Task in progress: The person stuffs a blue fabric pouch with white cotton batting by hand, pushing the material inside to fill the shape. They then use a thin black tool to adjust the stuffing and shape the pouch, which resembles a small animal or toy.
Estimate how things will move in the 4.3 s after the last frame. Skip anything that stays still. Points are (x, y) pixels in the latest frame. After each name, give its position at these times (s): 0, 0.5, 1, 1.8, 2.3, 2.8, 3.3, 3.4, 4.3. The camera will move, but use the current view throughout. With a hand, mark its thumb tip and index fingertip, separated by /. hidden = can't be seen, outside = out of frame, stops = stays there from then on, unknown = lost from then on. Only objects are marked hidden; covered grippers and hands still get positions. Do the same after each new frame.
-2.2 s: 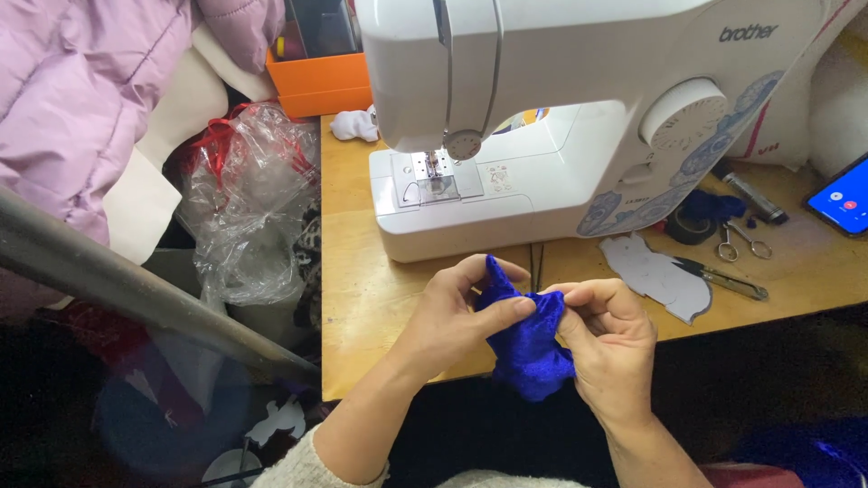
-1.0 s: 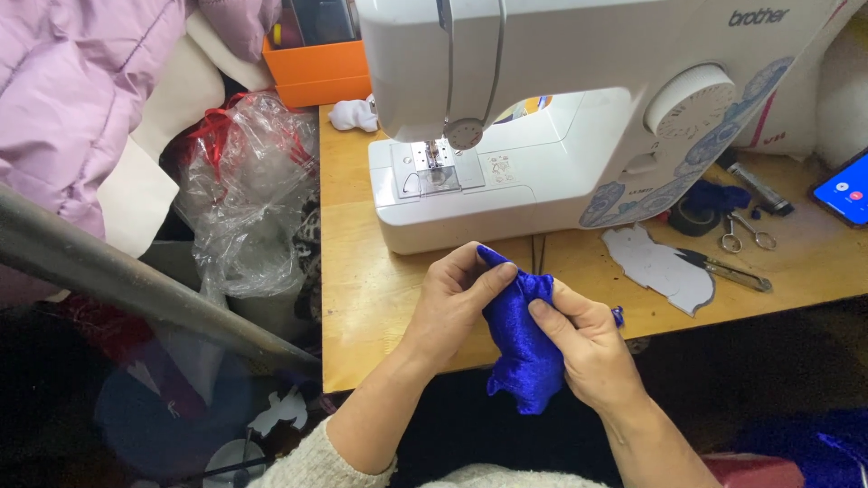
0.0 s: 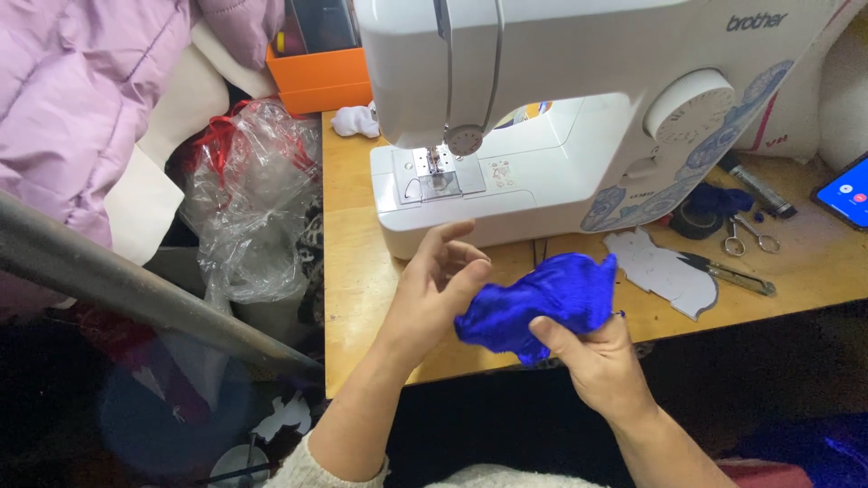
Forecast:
blue velvet animal-shaped pouch: (540, 304) (544, 309) (557, 323) (543, 309) (547, 324) (544, 308) (546, 313) (551, 314) (557, 319)
left hand: (485, 263)/(478, 227) (520, 293)/(520, 281) (537, 309)/(555, 286) (498, 287)/(511, 269) (527, 312)/(539, 300) (494, 283)/(507, 266) (501, 283)/(515, 268) (510, 288)/(522, 273) (506, 289)/(496, 284)
right hand: (536, 324)/(529, 303) (514, 350)/(504, 329) (536, 361)/(531, 411) (514, 354)/(499, 310) (517, 371)/(482, 353) (537, 334)/(536, 291) (530, 347)/(520, 305) (523, 349)/(516, 302) (527, 345)/(511, 350)

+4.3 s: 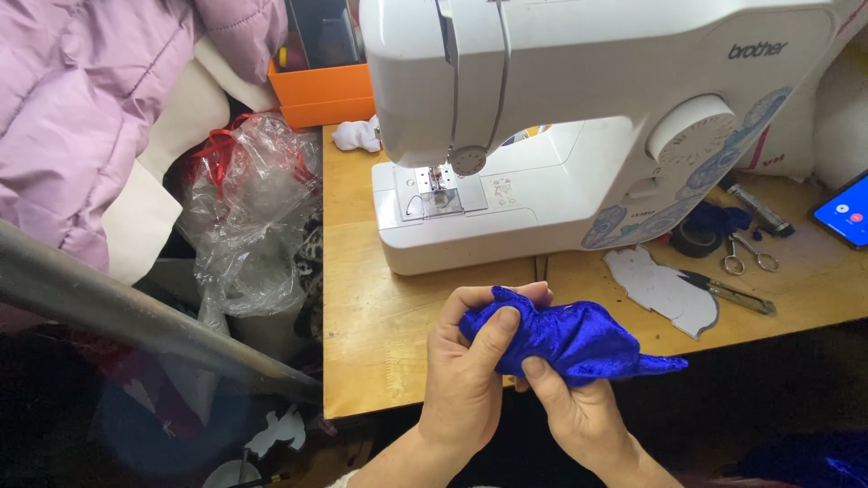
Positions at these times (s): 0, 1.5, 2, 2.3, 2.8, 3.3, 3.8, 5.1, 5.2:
blue velvet animal-shaped pouch: (563, 340) (564, 351) (540, 338) (539, 334) (449, 302) (457, 308) (453, 292) (453, 282) (457, 283)
thin black tweezers: (541, 271) (541, 271) (541, 271) (541, 271) (541, 271) (522, 336) (491, 341) stops
left hand: (513, 310)/(502, 304) (544, 329)/(545, 324) (490, 321)/(517, 309) (511, 329)/(522, 309) (407, 290)/(414, 273) (409, 287)/(421, 276) (396, 281)/(420, 268) (396, 281)/(415, 259) (401, 282)/(423, 260)
right hand: (532, 365)/(515, 369) (514, 389)/(508, 417) (521, 363)/(492, 362) (527, 357)/(502, 341) (551, 366)/(531, 345) (539, 318)/(533, 319) (523, 354)/(506, 335) (526, 382)/(494, 375) (527, 376)/(494, 364)

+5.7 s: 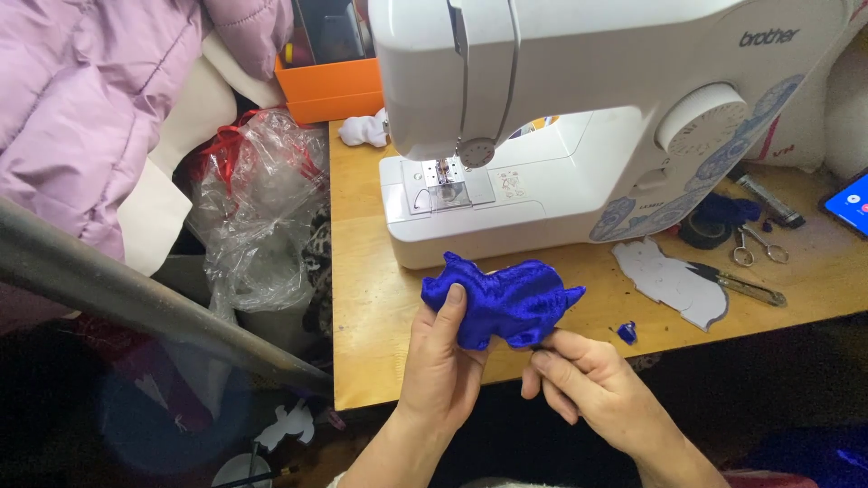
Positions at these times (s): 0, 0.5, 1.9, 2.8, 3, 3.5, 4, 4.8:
blue velvet animal-shaped pouch: (500, 301) (505, 316) (515, 326) (519, 332) (507, 323) (518, 332) (519, 333) (517, 322)
left hand: (458, 285)/(476, 280) (473, 293)/(490, 286) (489, 305)/(503, 296) (508, 330)/(502, 309) (479, 311)/(480, 295) (507, 316)/(508, 309) (500, 315)/(508, 302) (511, 326)/(496, 299)
right hand: (538, 358)/(504, 344) (551, 362)/(534, 349) (550, 351)/(543, 354) (536, 342)/(523, 318) (537, 358)/(537, 365) (530, 360)/(521, 347) (562, 351)/(573, 374) (536, 335)/(526, 301)

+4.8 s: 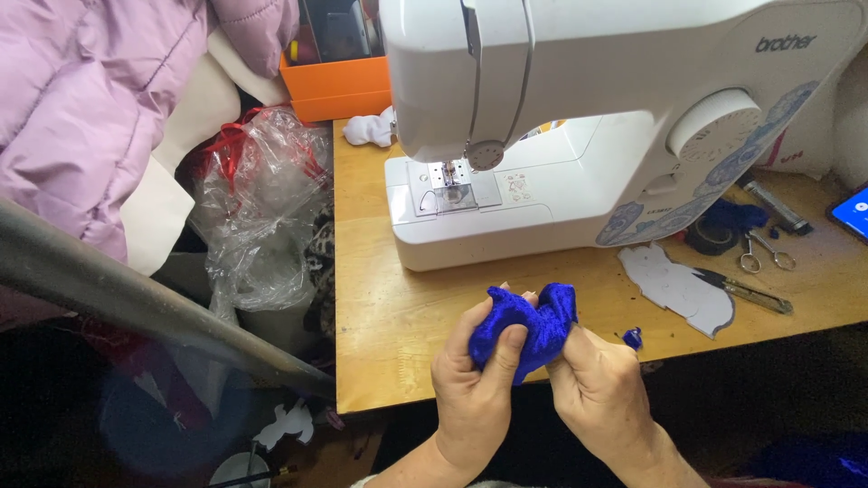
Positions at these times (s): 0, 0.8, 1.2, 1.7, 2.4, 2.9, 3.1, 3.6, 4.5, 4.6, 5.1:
blue velvet animal-shaped pouch: (525, 329) (485, 301) (462, 300) (465, 291) (454, 300) (457, 304) (459, 300) (457, 284) (447, 290) (437, 288) (473, 291)
thin black tweezers: hidden hidden hidden hidden hidden hidden hidden hidden (499, 314) (516, 307) (565, 288)
left hand: (519, 333)/(504, 305) (481, 291)/(474, 284) (446, 279)/(452, 268) (466, 291)/(458, 269) (457, 293)/(462, 281) (458, 296)/(482, 281) (461, 292)/(481, 278) (433, 271)/(451, 256) (422, 271)/(453, 262) (404, 273)/(428, 256) (420, 278)/(436, 266)
right hand: (542, 342)/(533, 307) (504, 329)/(491, 299) (510, 335)/(503, 347) (495, 315)/(487, 297) (500, 321)/(496, 337) (510, 331)/(519, 348) (498, 324)/(498, 343) (501, 332)/(511, 346) (511, 333)/(510, 325) (548, 327)/(544, 320) (584, 306)/(584, 297)

